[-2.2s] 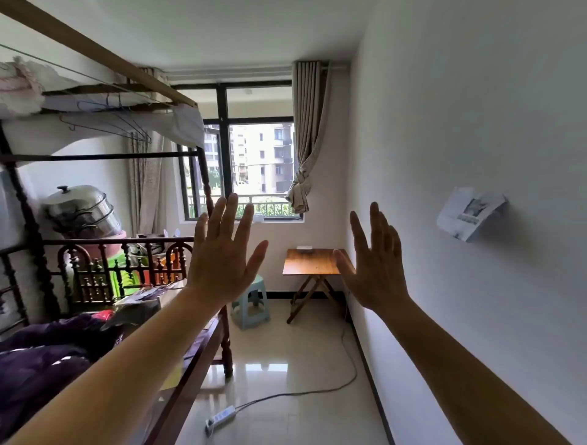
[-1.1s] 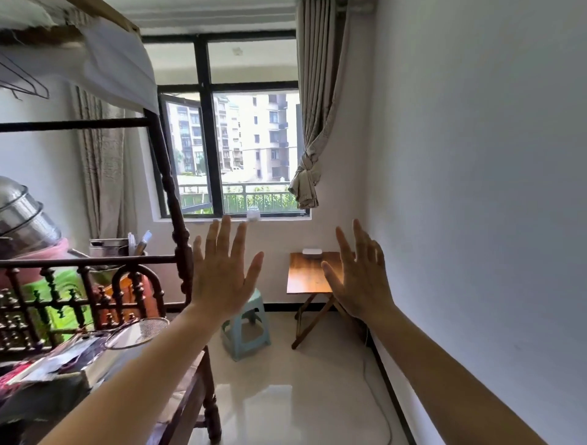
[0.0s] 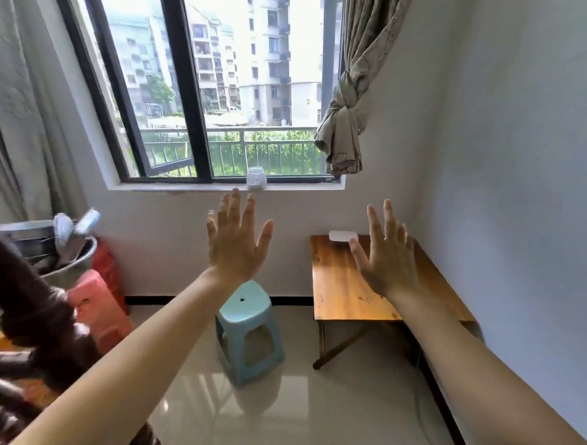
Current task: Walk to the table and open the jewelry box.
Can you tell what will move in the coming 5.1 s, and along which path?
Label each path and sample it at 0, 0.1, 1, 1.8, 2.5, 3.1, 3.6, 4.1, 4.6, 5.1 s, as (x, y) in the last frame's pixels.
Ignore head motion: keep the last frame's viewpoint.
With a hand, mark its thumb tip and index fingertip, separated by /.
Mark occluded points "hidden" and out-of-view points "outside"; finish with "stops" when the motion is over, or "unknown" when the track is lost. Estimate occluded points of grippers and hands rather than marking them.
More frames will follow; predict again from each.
clear jewelry box with white lid: (343, 238) (343, 238) (343, 238) (343, 238) (343, 238) (343, 237) (333, 244) (334, 245) (338, 246) (341, 250)
left hand: (270, 224)/(250, 197) (272, 210)/(256, 188) (296, 172)/(295, 164) (348, 186)/(351, 181) (351, 228)/(353, 227) (341, 237)/(344, 234) (325, 242)/(332, 236) (324, 244)/(334, 237) (338, 231)/(339, 235) (343, 238)/(343, 242)
right hand: (350, 239)/(369, 207) (341, 224)/(356, 199) (327, 178)/(341, 168) (376, 191)/(391, 187) (366, 237)/(380, 237) (353, 252)/(365, 252) (335, 258)/(345, 251) (334, 258)/(345, 251) (335, 258)/(346, 255) (335, 259)/(340, 258)

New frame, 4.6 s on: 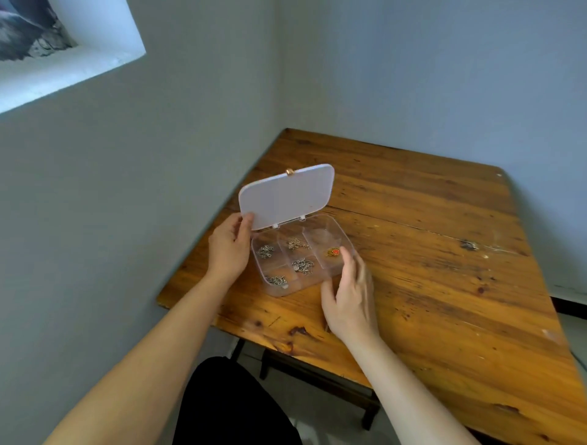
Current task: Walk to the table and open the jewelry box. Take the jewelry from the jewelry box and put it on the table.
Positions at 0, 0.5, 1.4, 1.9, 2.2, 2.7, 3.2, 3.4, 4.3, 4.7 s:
thin silver necklace with small pendant: (265, 251) (265, 251) hidden hidden (274, 252) (302, 234) (428, 265) (421, 279) (409, 286) (404, 289)
rose-gold necklace: (295, 244) (295, 244) hidden hidden (307, 236) (396, 216) (525, 254) (497, 276) (464, 295) (452, 302)
left hand: (249, 214)/(257, 221) (247, 221)/(254, 229) (261, 250)/(265, 247) (256, 252)/(262, 248) (268, 243)/(272, 244) (291, 189)/(298, 197) (433, 214)/(437, 212) (422, 258)/(425, 255) (285, 259)/(294, 262) (282, 296)/(286, 273)
right hand: (327, 278)/(344, 248) (326, 281)/(335, 267) (297, 243)/(295, 239) (300, 239)/(298, 248) (322, 199)/(317, 211) (444, 149)/(424, 158) (542, 194)/(525, 196) (506, 227)/(495, 219) (376, 258)/(360, 250) (330, 287)/(300, 264)

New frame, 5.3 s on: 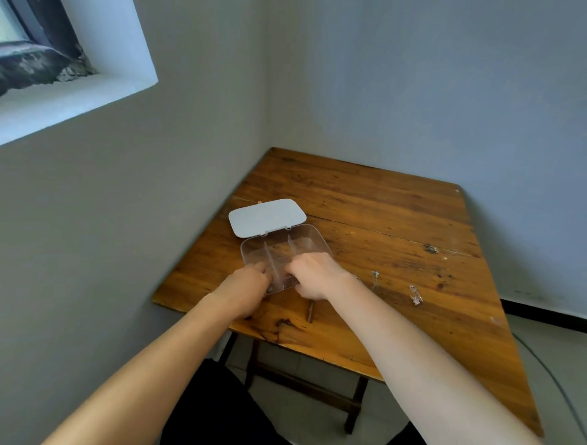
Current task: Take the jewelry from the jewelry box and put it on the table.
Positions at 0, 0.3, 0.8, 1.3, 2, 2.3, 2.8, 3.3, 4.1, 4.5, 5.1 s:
silver necklace with white pendant: (264, 282) (264, 282) (265, 283) (262, 268) (386, 261) (386, 322) (378, 324) stops
silver necklace with round pale-blue pendant: (289, 276) (291, 280) (288, 275) (300, 249) (457, 250) (451, 314) (438, 327) stops
gold necklace with red pendant: (315, 260) (315, 260) (315, 260) (315, 260) (315, 260) (315, 260) (315, 260) (315, 260) (313, 272) (312, 278) (383, 272)
left hand: (263, 287)/(274, 273) (263, 289)/(277, 276) (267, 295)/(275, 284) (267, 262)/(265, 255) (388, 246)/(387, 244) (396, 315)/(396, 310) (379, 323)/(380, 314) (287, 261)/(283, 251) (282, 266)/(278, 262) (282, 265)/(279, 262) (283, 263)/(279, 253)
right hand: (298, 280)/(289, 274) (291, 284)/(288, 274) (284, 285)/(285, 275) (299, 239)/(300, 236) (465, 213)/(460, 210) (467, 285)/(461, 282) (438, 324)/(435, 313) (345, 274)/(334, 254) (321, 279)/(314, 276) (312, 286)/(309, 276) (372, 231)/(374, 225)

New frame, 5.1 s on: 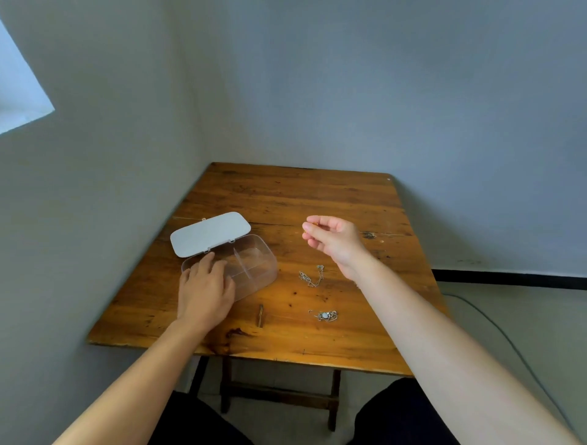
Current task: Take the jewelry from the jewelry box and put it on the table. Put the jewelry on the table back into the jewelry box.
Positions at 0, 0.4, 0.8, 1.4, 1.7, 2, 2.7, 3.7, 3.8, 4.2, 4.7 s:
silver necklace with white pendant: (326, 316) (326, 316) (326, 316) (326, 316) (321, 307) (313, 301) (230, 232) (200, 273) (202, 274) stops
silver necklace with round pale-blue pendant: (381, 306) (381, 306) (381, 306) (381, 306) (374, 304) (378, 305) (302, 235) (222, 265) stops
gold necklace with red pendant: (327, 264) (368, 253) (371, 258) (376, 265) stops
left hand: (226, 274)/(223, 265) (306, 285)/(304, 279) (306, 291)/(304, 284) (334, 319)/(328, 302) (322, 305)/(316, 303) (309, 289)/(303, 287) (216, 202)/(219, 208) (192, 248)/(191, 247) (191, 248)/(191, 247) (232, 241)/(231, 235) (326, 281)/(326, 259)
right hand: (304, 227)/(306, 221) (370, 253)/(366, 243) (380, 267)/(364, 257) (371, 308)/(388, 298) (374, 309)/(376, 309) (380, 300)/(380, 306) (310, 216)/(304, 219) (226, 244)/(221, 242) (227, 243)/(224, 240) (281, 235)/(273, 230) (358, 282)/(365, 270)

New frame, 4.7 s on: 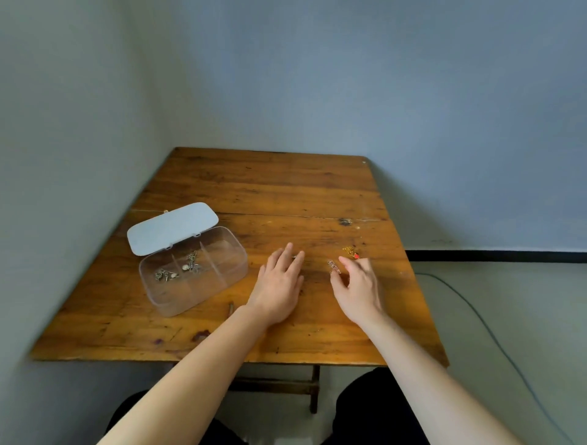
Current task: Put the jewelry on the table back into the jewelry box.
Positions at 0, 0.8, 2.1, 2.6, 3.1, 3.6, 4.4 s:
thin silver necklace with small pendant: hidden hidden (170, 276) (168, 282) (166, 287) (163, 292) (163, 292)
rose-gold necklace: (335, 267) (330, 274) (259, 224) (199, 255) (206, 281) stops
left hand: (301, 273)/(300, 249) (288, 292)/(295, 282) (164, 275)/(172, 268) (156, 286)/(162, 275) (155, 284)/(162, 274) (210, 278)/(213, 262) (294, 261)/(291, 238)
right hand: (334, 272)/(341, 258) (334, 276)/(336, 277) (269, 210)/(264, 211) (203, 235)/(201, 238) (209, 263)/(203, 263) (298, 270)/(293, 268) (339, 251)/(335, 249)

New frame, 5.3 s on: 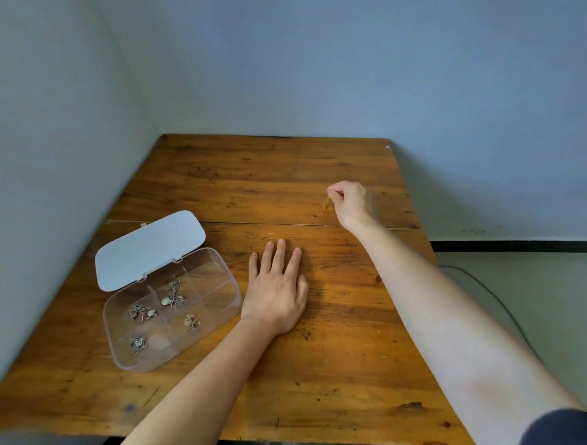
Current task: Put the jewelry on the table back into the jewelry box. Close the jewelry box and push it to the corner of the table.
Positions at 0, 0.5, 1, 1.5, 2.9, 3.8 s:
clear jewelry box with white lid: (169, 297) (169, 297) (169, 297) (172, 297) (166, 313) (80, 265)
gold necklace with red pendant: (327, 202) (340, 208) stops
left hand: (303, 273)/(297, 245) (302, 271)/(295, 246) (181, 272)/(165, 241) (101, 264)/(105, 272) (145, 367)/(146, 312) (117, 282)/(87, 258)
right hand: (333, 192)/(328, 194) (353, 228)/(347, 216) (278, 264)/(285, 246) (224, 294)/(239, 271) (233, 295)/(237, 274) (230, 326)/(236, 292)

